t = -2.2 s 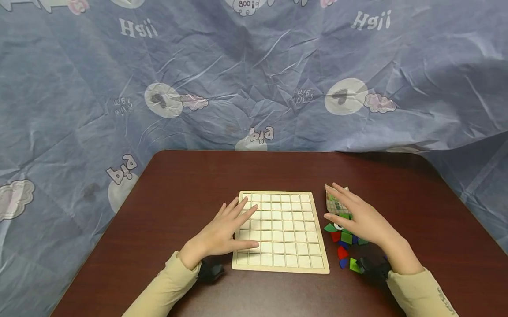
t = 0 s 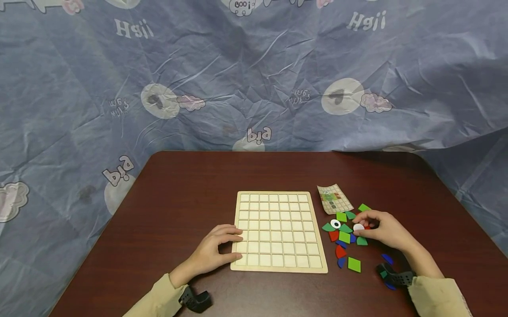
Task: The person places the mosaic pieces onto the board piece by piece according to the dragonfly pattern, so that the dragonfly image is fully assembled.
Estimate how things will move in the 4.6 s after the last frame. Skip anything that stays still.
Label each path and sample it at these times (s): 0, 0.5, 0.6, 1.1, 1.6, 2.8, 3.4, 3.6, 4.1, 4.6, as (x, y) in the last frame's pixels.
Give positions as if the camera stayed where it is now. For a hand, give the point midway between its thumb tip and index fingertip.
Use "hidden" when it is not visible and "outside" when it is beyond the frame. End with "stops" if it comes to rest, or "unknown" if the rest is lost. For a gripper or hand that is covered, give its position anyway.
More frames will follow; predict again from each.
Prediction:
white round eye piece: (358, 228) (356, 225) (353, 221) (340, 212) (317, 202) (272, 198) (268, 205) stops
right hand: (360, 228) (360, 228) (359, 224) (347, 213) (324, 204) (279, 195) (273, 203) (272, 203) (270, 205) (274, 204)

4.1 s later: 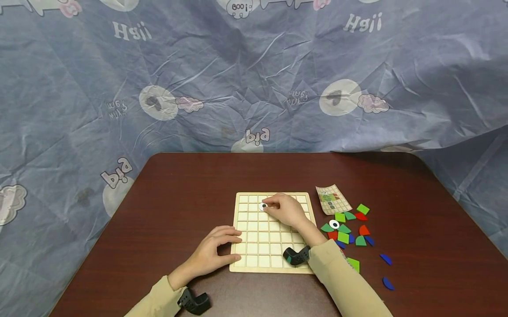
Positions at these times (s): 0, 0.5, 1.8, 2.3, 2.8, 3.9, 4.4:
white round eye piece: (334, 225) (334, 225) (334, 225) (333, 223) (326, 218) (319, 216) (319, 211)
right hand: (269, 205) (273, 204) (328, 214) (334, 220) (331, 218) (324, 218) (323, 210)

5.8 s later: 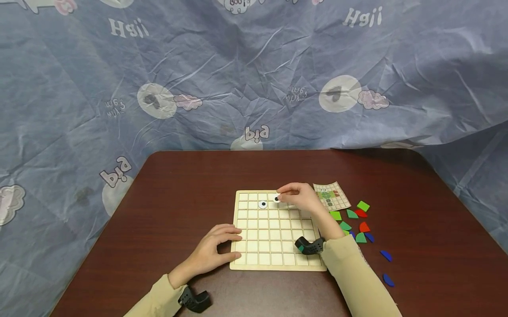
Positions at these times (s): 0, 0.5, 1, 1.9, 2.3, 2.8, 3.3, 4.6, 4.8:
green quarter-circle piece: (326, 226) (326, 226) (326, 226) (326, 226) (326, 226) (326, 226) (325, 226) (320, 216) (316, 213)
right hand: (284, 195) (279, 201) (277, 204) (288, 198) (310, 201) (328, 219) (328, 225) (324, 219) (319, 214)

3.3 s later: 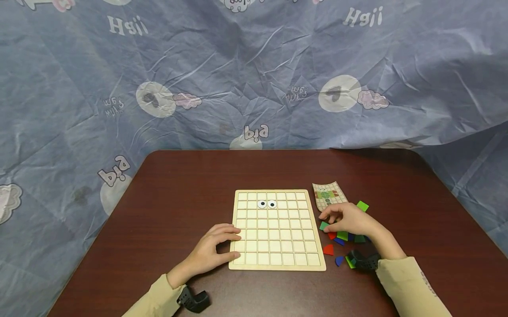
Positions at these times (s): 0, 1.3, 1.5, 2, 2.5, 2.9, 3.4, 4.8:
green quarter-circle piece: (324, 226) (319, 216) (315, 212) (292, 207) (272, 205) (273, 209) (273, 213) (272, 214)
right hand: (328, 225) (323, 219) (319, 214) (298, 207) (280, 205) (280, 208) (283, 211) (305, 208)

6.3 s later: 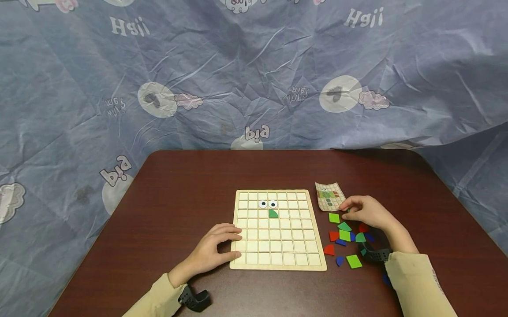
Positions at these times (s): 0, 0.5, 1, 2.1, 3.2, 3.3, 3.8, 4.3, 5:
green quarter-circle piece: (350, 212) (351, 212) (352, 213) (328, 200) (272, 205) (268, 207) (264, 212) stops
right hand: (347, 214) (351, 212) (354, 214) (329, 203) (279, 200) (276, 202) (271, 206) stops

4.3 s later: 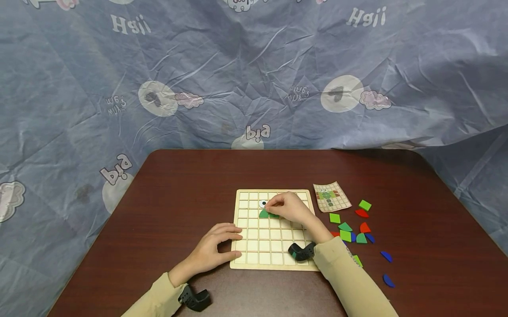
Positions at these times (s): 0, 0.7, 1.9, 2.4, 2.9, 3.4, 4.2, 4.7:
light green square piece: (365, 205) (365, 205) (365, 205) (365, 205) (364, 205) (363, 203) (332, 176) (292, 175)
right hand: (271, 209) (274, 208) (352, 182) (369, 192) (372, 201) (370, 202) (338, 177) (302, 173)

